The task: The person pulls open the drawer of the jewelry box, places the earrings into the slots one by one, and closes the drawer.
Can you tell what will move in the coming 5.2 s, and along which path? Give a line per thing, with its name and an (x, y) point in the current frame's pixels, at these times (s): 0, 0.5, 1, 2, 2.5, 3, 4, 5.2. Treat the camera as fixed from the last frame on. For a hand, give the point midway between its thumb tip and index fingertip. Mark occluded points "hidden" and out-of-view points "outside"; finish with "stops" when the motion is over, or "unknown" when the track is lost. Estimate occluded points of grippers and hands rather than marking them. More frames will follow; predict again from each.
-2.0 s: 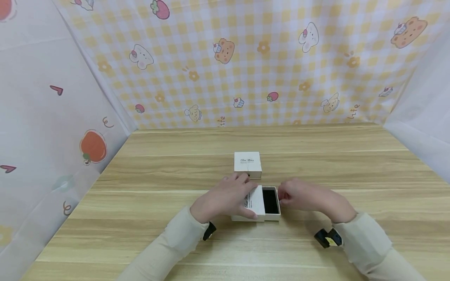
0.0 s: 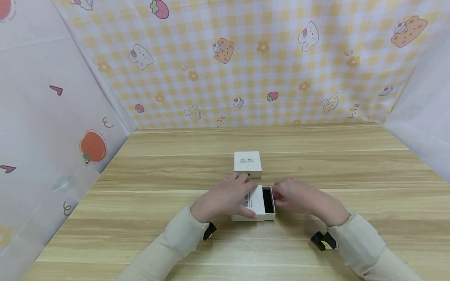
white jewelry box with sliding drawer: (253, 203) (251, 203) (250, 203) (250, 203) (250, 204) (252, 205) (257, 201) (272, 195)
left hand: (255, 204) (256, 203) (256, 203) (256, 203) (256, 202) (253, 199) (258, 200) (266, 197)
right hand: (276, 202) (271, 203) (265, 205) (267, 195) (260, 193) (262, 195) (268, 199) (278, 201)

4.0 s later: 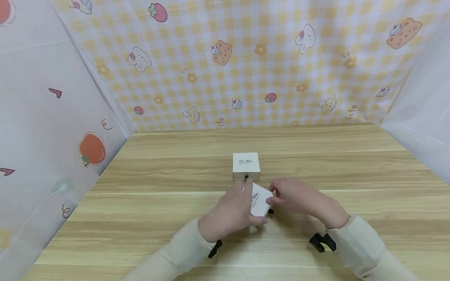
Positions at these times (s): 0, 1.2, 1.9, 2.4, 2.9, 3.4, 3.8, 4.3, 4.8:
white jewelry box with sliding drawer: (256, 202) (270, 196) (277, 192) (279, 187) (278, 179) (277, 172) (275, 168) stops
left hand: (256, 201) (265, 198) (271, 193) (274, 188) (273, 179) (271, 171) (268, 167) stops
right hand: (267, 200) (276, 201) (282, 198) (284, 192) (282, 182) (281, 175) (279, 171) stops

